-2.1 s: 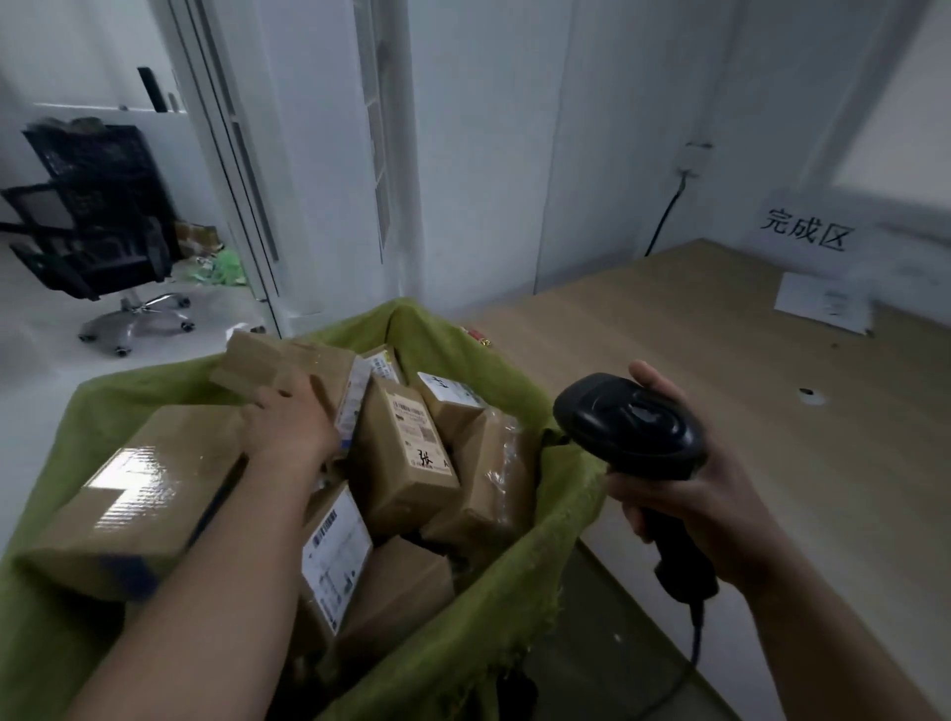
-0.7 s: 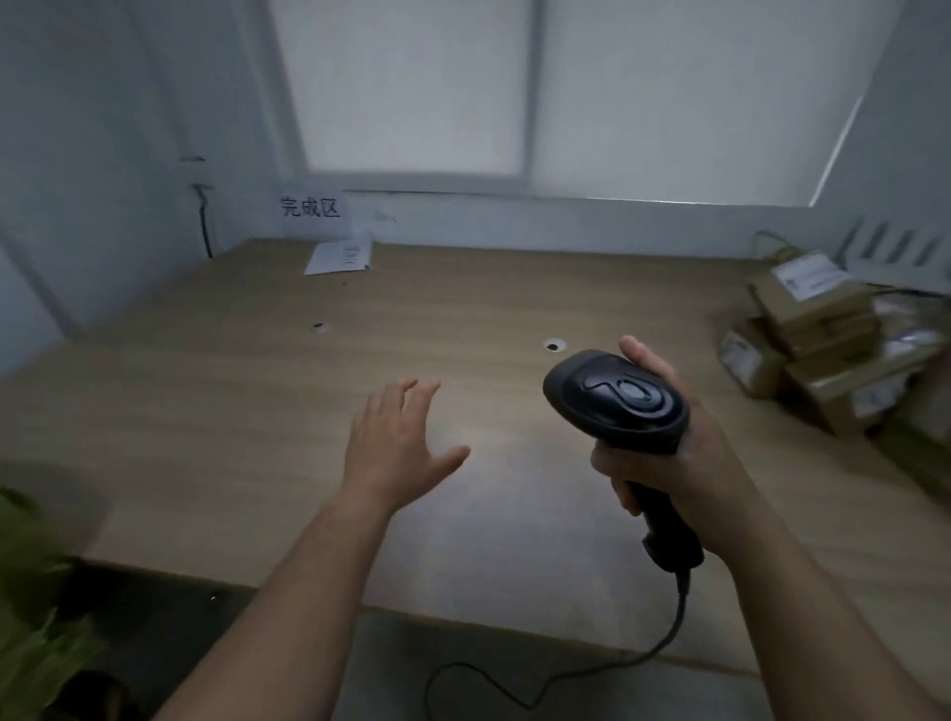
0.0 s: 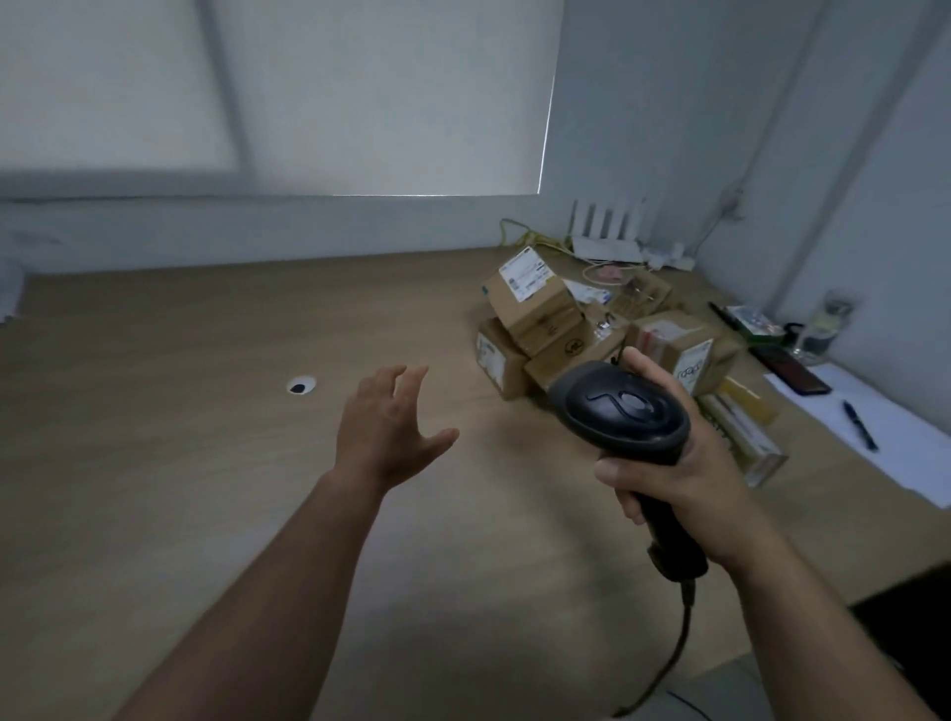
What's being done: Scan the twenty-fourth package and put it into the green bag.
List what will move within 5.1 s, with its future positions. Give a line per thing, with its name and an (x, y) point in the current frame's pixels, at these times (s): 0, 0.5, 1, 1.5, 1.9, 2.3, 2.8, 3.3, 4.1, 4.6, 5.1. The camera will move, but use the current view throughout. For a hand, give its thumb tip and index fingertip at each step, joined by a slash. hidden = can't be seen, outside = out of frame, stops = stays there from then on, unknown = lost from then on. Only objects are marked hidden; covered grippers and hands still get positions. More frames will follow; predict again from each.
black barcode scanner: (624, 422) (691, 338) (711, 302) (697, 309) (586, 359) (524, 404) (564, 411) (600, 396) (580, 371) (607, 368) (620, 374)
flat CECEBEAR cardboard box: (530, 297) (530, 297) (539, 291) (516, 309) (384, 479) (355, 510) (424, 494) (428, 484) (332, 358) (351, 356) (353, 368)
left hand: (453, 430)/(418, 365) (559, 335)/(516, 291) (593, 273)/(520, 279) (547, 302)/(486, 286) (437, 503)/(357, 465) (383, 530)/(297, 502) (450, 486)/(414, 470) (451, 509)/(413, 441) (374, 414)/(254, 352) (403, 407)/(276, 347) (418, 418)/(282, 361)
right hand: (599, 485)/(616, 351) (667, 377)/(682, 291) (705, 337)/(702, 267) (690, 343)/(684, 272) (582, 408)/(570, 314) (525, 463)/(501, 353) (564, 467)/(541, 358) (602, 452)/(576, 345) (582, 425)/(550, 318) (611, 422)/(578, 318) (619, 428)/(590, 325)

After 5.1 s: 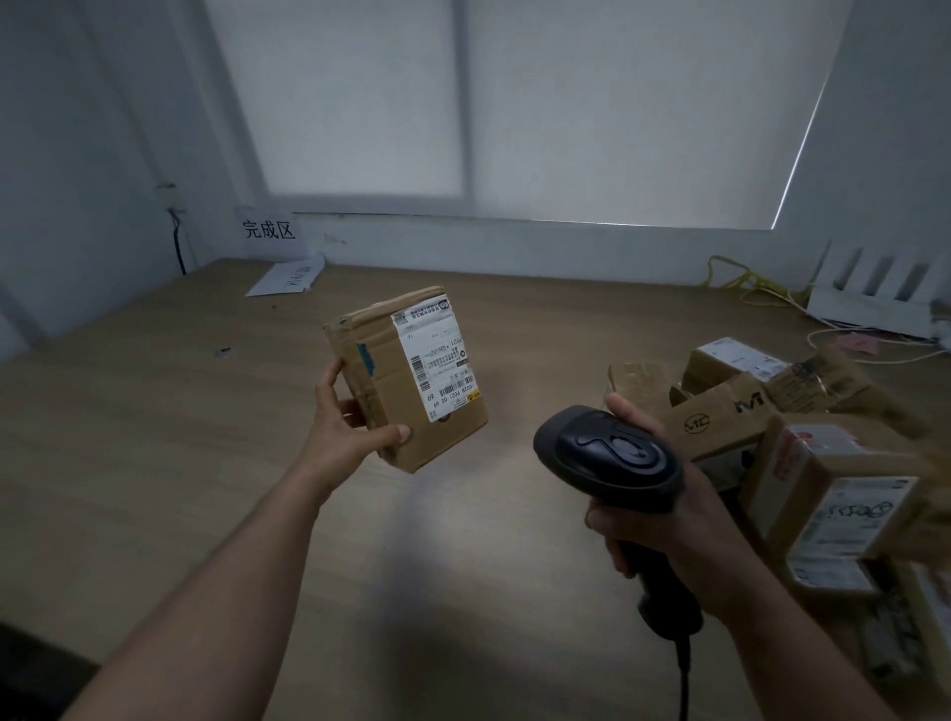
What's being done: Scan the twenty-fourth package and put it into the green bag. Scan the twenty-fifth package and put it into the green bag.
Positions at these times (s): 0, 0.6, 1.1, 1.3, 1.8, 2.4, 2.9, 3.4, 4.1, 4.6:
black barcode scanner: (614, 467) (498, 516) (12, 634) outside outside outside outside outside outside outside
flat CECEBEAR cardboard box: (409, 378) (318, 462) outside outside outside outside outside outside outside outside
left hand: (412, 437)/(346, 357) (329, 545)/(227, 448) outside outside outside outside outside outside outside outside
right hand: (583, 528)/(602, 399) (477, 601)/(487, 443) outside/(11, 547) outside outside outside outside outside outside outside

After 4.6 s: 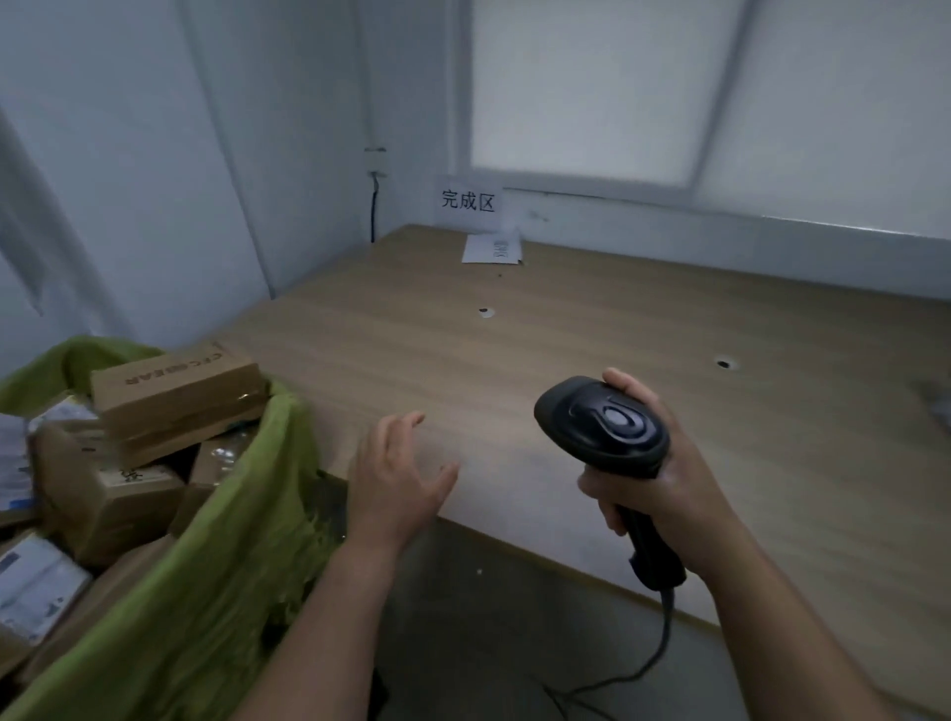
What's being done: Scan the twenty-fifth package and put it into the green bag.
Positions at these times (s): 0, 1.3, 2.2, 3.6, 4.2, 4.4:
black barcode scanner: (606, 437) outside outside outside outside outside
left hand: (460, 456)/(416, 422) outside outside outside outside outside
right hand: (576, 498)/(596, 379) outside outside outside outside outside

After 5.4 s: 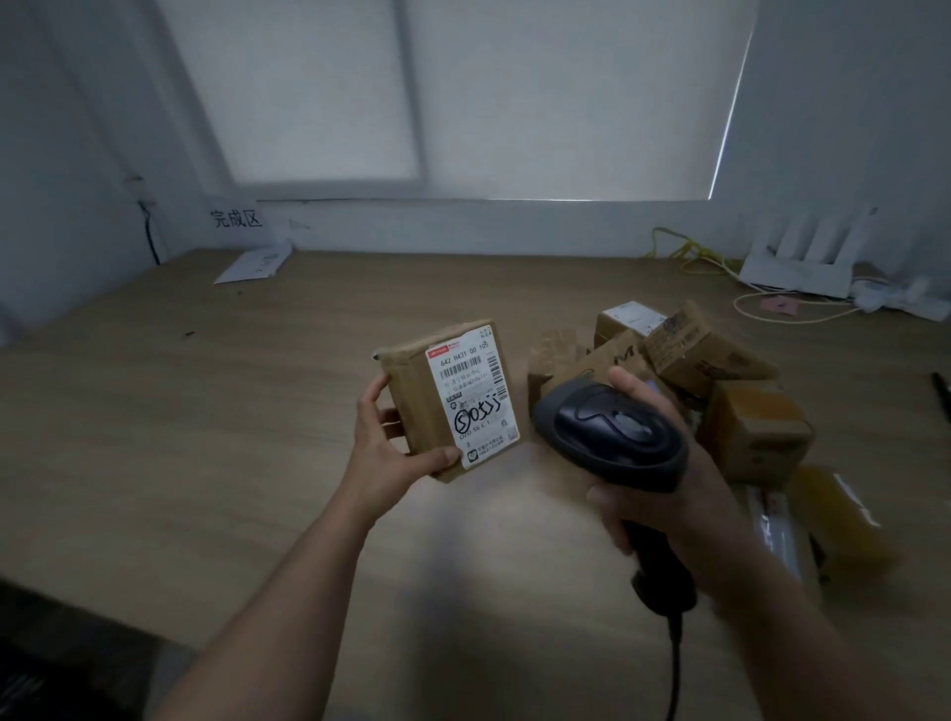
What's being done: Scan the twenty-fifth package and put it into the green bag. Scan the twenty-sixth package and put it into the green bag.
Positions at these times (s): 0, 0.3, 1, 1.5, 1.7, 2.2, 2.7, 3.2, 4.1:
black barcode scanner: (615, 443) (541, 481) outside outside outside outside outside outside outside
cardboard box with red-logo label marked 0555: (450, 400) (385, 482) outside outside outside outside outside outside outside
left hand: (455, 456)/(392, 373) (394, 545)/(308, 459) outside outside outside outside outside outside outside
right hand: (579, 510)/(603, 373) (520, 554)/(521, 415) outside outside outside outside outside outside outside

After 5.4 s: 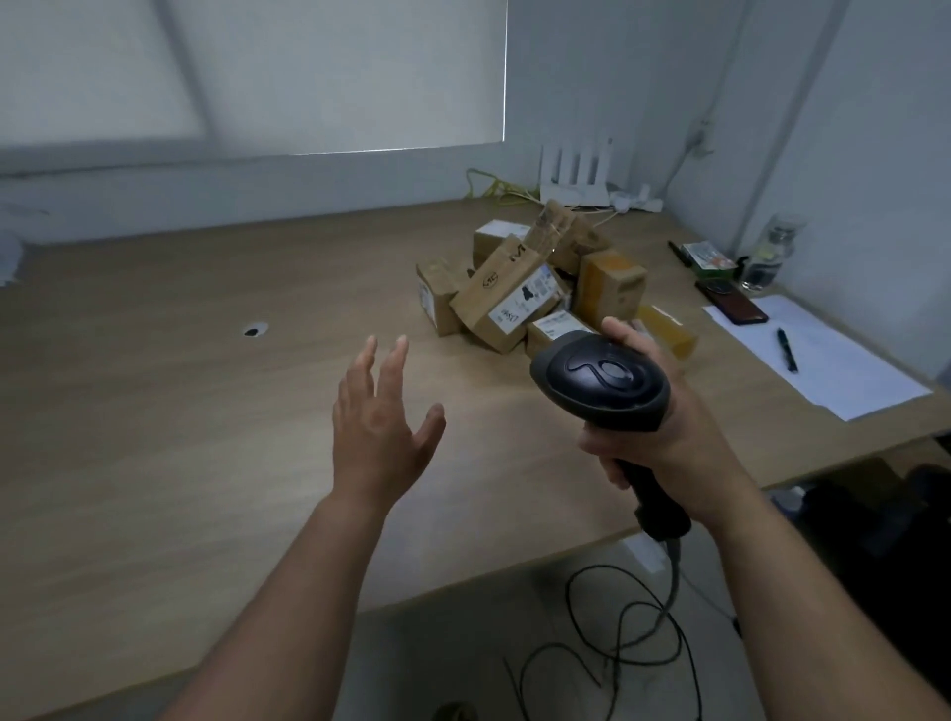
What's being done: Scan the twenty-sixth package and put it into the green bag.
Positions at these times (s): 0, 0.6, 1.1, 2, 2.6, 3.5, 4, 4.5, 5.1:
black barcode scanner: (605, 391) (623, 301) (617, 257) (565, 272) (489, 257) (512, 255) (499, 287) (396, 366) outside
long cardboard box with MC logo: (507, 294) (507, 294) (501, 300) (448, 332) (347, 320) (338, 301) (329, 332) (225, 448) outside
left hand: (435, 408)/(397, 340) (501, 324)/(476, 264) (513, 299)/(494, 239) (467, 326)/(414, 277) (364, 333)/(285, 292) (374, 316)/(280, 278) (378, 355)/(265, 323) (281, 479)/(103, 471) outside
right hand: (576, 454)/(598, 325) (599, 341)/(623, 254) (603, 289)/(611, 225) (548, 304)/(558, 239) (477, 299)/(473, 219) (508, 294)/(492, 215) (491, 332)/(477, 243) (406, 420)/(359, 322) outside

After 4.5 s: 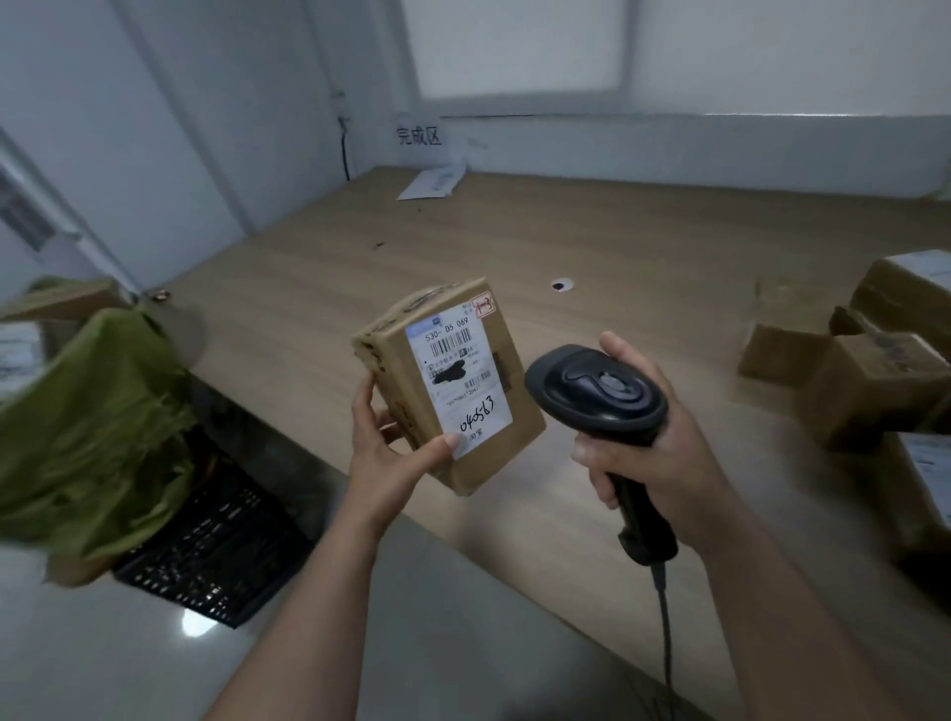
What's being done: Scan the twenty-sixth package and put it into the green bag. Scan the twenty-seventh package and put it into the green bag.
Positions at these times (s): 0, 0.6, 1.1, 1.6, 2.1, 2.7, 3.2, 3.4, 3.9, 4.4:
black barcode scanner: (600, 404) (220, 415) (43, 420) outside outside outside outside outside (16, 278) (171, 324)
long cardboard box with MC logo: (452, 387) (106, 438) outside outside outside outside outside outside outside hidden
left hand: (460, 439)/(377, 363) (133, 486)/(68, 426) outside outside outside outside outside outside (8, 279)/outside (195, 327)/(186, 288)
right hand: (572, 465)/(594, 338) (194, 473)/(224, 354) (21, 470)/(40, 374) outside outside outside outside outside (2, 314)/(22, 241) (155, 363)/(179, 276)

